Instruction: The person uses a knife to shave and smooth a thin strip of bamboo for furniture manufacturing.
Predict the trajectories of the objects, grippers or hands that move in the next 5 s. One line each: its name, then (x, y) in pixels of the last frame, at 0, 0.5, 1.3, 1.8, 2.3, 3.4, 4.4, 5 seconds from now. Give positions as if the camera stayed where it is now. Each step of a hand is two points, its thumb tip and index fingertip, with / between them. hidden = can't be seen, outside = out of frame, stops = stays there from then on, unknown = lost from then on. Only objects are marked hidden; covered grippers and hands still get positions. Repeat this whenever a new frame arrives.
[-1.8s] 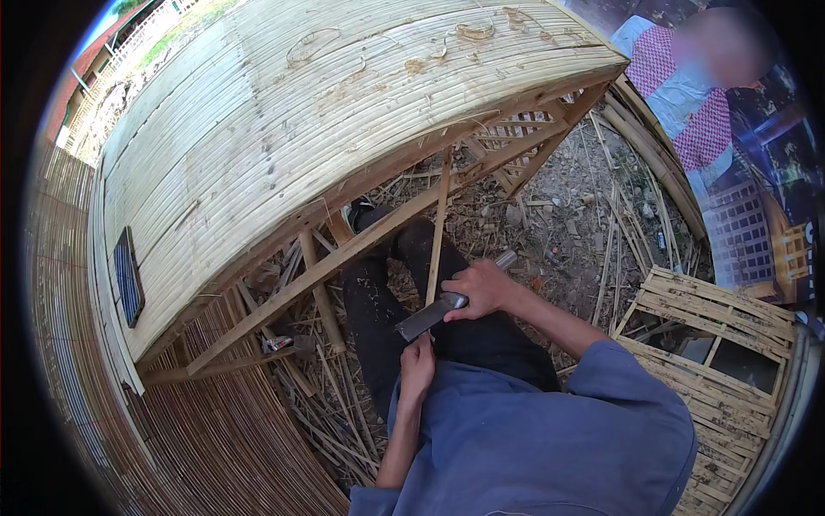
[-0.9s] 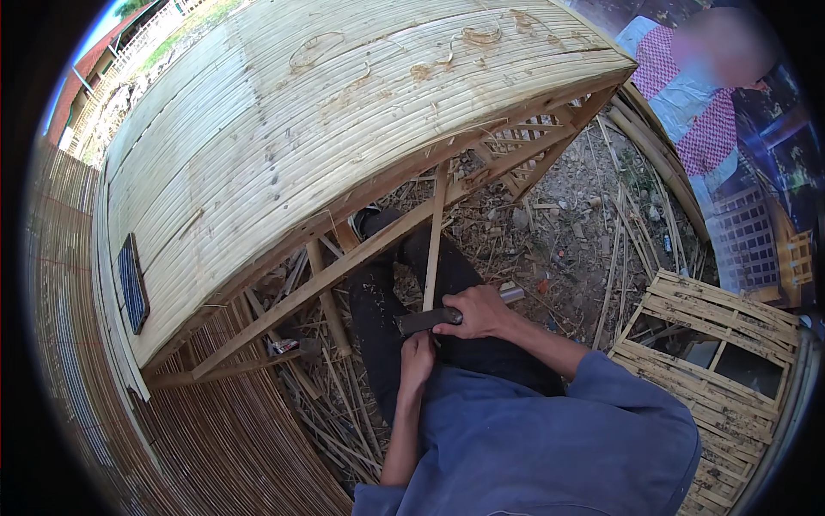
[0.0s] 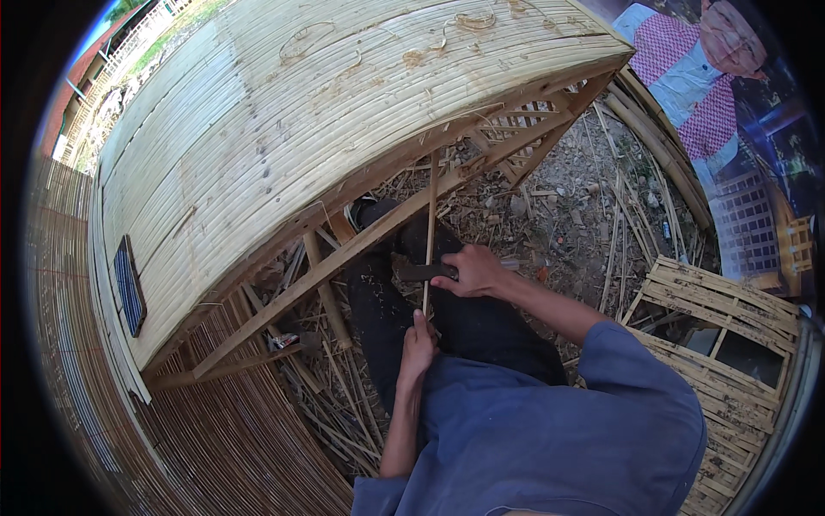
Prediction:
broad-bladed knife with metal handle: (452, 271) (459, 263) (468, 231) (470, 227) (473, 243) (467, 335) (468, 331) (487, 251)
thin bamboo strip: (431, 240) (435, 239) (443, 252) (444, 248) (453, 248) (453, 257) (460, 262) (463, 253)
left hand: (416, 308)/(429, 336) (419, 309)/(435, 335) (427, 334)/(437, 359) (433, 331)/(442, 356) (438, 341)/(444, 368) (437, 336)/(447, 354) (439, 332)/(449, 355) (440, 331)/(453, 357)
right hand: (437, 299)/(455, 278) (441, 289)/(461, 267) (443, 258)/(467, 246) (451, 230)/(475, 236) (452, 251)/(482, 245) (454, 355)/(474, 327) (456, 348)/(478, 318) (467, 253)/(491, 256)

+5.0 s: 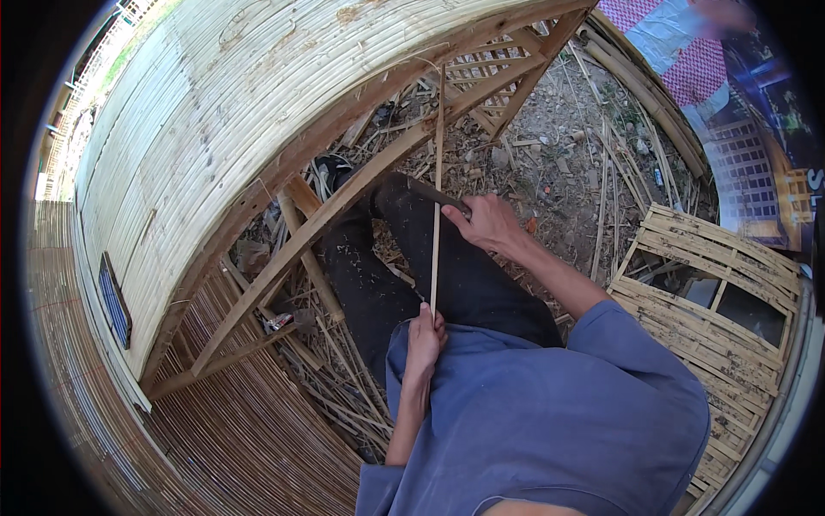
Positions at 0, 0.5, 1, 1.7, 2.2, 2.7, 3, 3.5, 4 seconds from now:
broad-bladed knife with metal handle: (462, 208) (455, 222) (452, 222) (460, 253) (460, 200) (459, 272) (455, 222) (459, 258) (453, 269)
left hand: (421, 296)/(438, 323) (417, 297)/(431, 322) (420, 296)/(437, 322) (429, 300)/(431, 311) (428, 295)/(429, 304) (433, 304)/(431, 314) (429, 297)/(429, 308) stops
right hand: (439, 212)/(468, 212) (431, 256)/(461, 240) (430, 209)/(453, 215) (446, 268)/(472, 240) (441, 206)/(465, 208) (443, 267)/(465, 240) (436, 236)/(465, 224) (443, 262)/(470, 236) (440, 273)/(464, 244)

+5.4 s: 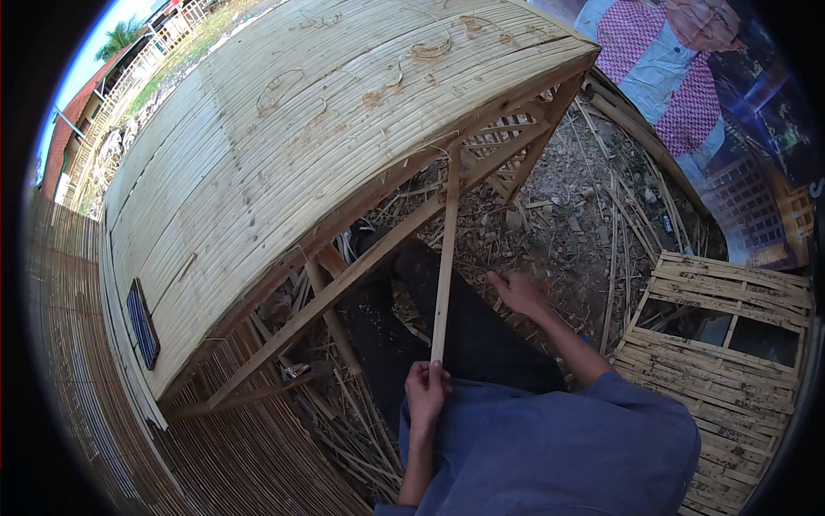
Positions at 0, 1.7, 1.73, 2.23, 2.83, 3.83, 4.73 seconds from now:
broad-bladed knife with metal handle: (496, 281) (479, 229) (478, 229) (464, 247) (468, 314) (481, 240) (493, 197)
left hand: (434, 355)/(440, 366) (443, 347)/(448, 359) (442, 345)/(448, 357) (435, 336)/(443, 354) (440, 342)/(446, 352) (443, 342)/(447, 351) (452, 366)/(450, 375)
right hand: (486, 272)/(502, 285) (455, 268)/(478, 252) (454, 260)/(477, 249) (446, 262)/(474, 261) (457, 318)/(478, 289) (461, 283)/(482, 260) (484, 227)/(505, 223)

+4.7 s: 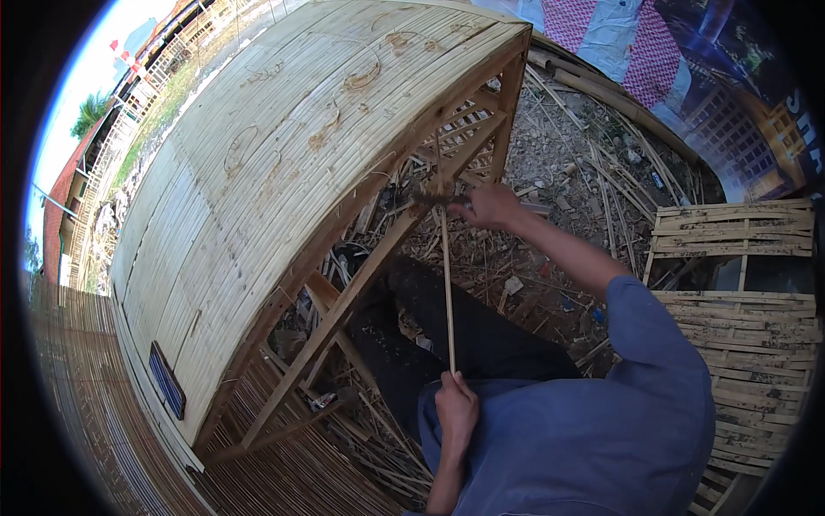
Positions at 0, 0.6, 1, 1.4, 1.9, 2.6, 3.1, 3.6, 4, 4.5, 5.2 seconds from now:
broad-bladed knife with metal handle: (464, 200) (465, 291) (456, 315) (452, 315) (450, 338) (455, 319) (459, 311) (463, 309) (468, 305) (474, 300) (462, 291)
thin bamboo strip: (447, 268) (430, 272) (426, 269) (426, 258) (391, 300) (422, 318) (422, 320) (414, 322) (416, 322) (424, 294) (428, 286)
left hand: (457, 369)/(459, 378) (441, 364)/(437, 370) (433, 361)/(432, 363) (430, 343)/(444, 351) (411, 352)/(423, 346) (433, 376)/(447, 382) (416, 332)/(434, 336) (412, 313)/(413, 315) (418, 346)/(436, 352) (432, 354)/(445, 366) (431, 376)/(425, 376)
right hand: (460, 231)/(483, 222) (456, 291)/(477, 294) (443, 318)/(466, 316) (443, 322)/(461, 311) (449, 346)/(448, 321) (456, 324)/(454, 309) (457, 314)/(459, 303) (459, 313)/(460, 302) (458, 309)/(462, 298) (460, 302)/(468, 288) (454, 294)/(463, 284)

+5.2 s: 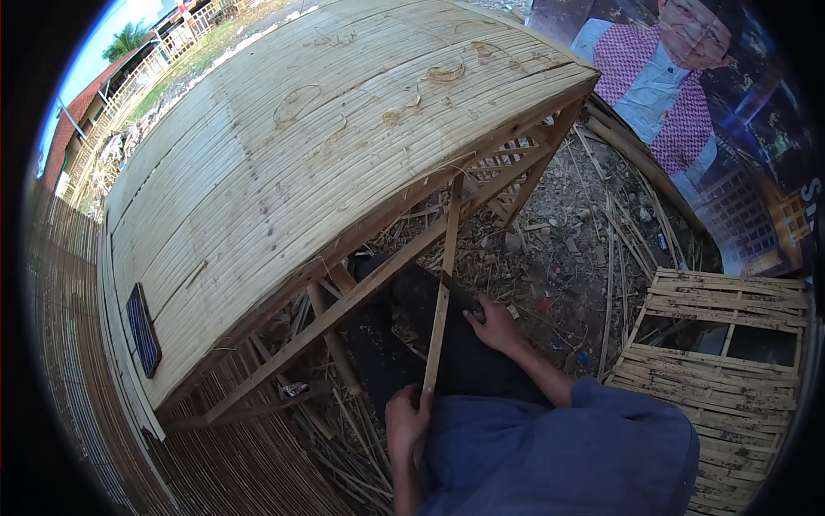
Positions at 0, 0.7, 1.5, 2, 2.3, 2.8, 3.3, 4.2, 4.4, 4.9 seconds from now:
broad-bladed knife with metal handle: (474, 307) (519, 296) (474, 318) (472, 271) (492, 232) (497, 220) (462, 329) (464, 291) (469, 291) (462, 290)
thin bamboo strip: (443, 294) (444, 279) (448, 276) (447, 276) (453, 271) (445, 276) (436, 276) (430, 281) (436, 274) (434, 276)
left hand: (430, 385)/(421, 384) (434, 347)/(435, 358) (432, 355)/(434, 371) (435, 353)/(437, 364) (439, 358)/(439, 369) (435, 358)/(438, 370) (415, 353)/(426, 377) (412, 346)/(423, 371) (415, 347)/(426, 372) (414, 347)/(430, 372)
right hand: (466, 308)/(476, 300) (503, 291)/(501, 293) (489, 318)/(500, 302) (483, 292)/(497, 280) (493, 276)/(506, 263) (509, 238)/(516, 239) (483, 329)/(491, 309) (479, 303)/(487, 287) (484, 309)/(490, 290) (481, 280)/(491, 270)

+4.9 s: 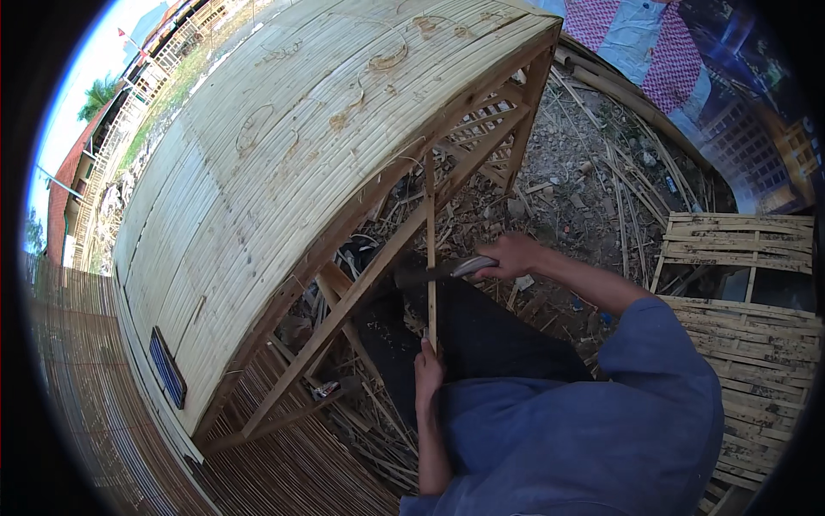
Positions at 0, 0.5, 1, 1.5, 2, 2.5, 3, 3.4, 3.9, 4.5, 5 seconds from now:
broad-bladed knife with metal handle: (460, 268) (464, 202) (454, 289) (454, 257) (455, 245) (458, 228) (477, 228) (468, 284) (487, 219) (479, 307) (480, 207)
thin bamboo strip: (432, 258) (430, 258) (430, 281) (429, 283) (434, 285) (443, 281) stops
left hand: (422, 333)/(443, 355) (422, 334)/(437, 358) (421, 343)/(441, 370) (422, 341)/(443, 366) (425, 343)/(444, 367) (433, 359)/(455, 383) (435, 361)/(455, 385) stops
right hand: (477, 256)/(488, 243) (477, 241)/(490, 231) (471, 267)/(481, 251) (475, 267)/(486, 250) (471, 245)/(487, 231) (480, 223)/(492, 215) (491, 257)/(502, 242) (489, 283)/(495, 262) (502, 264)/(509, 248) (498, 281)/(507, 262) (496, 248)/(504, 237)

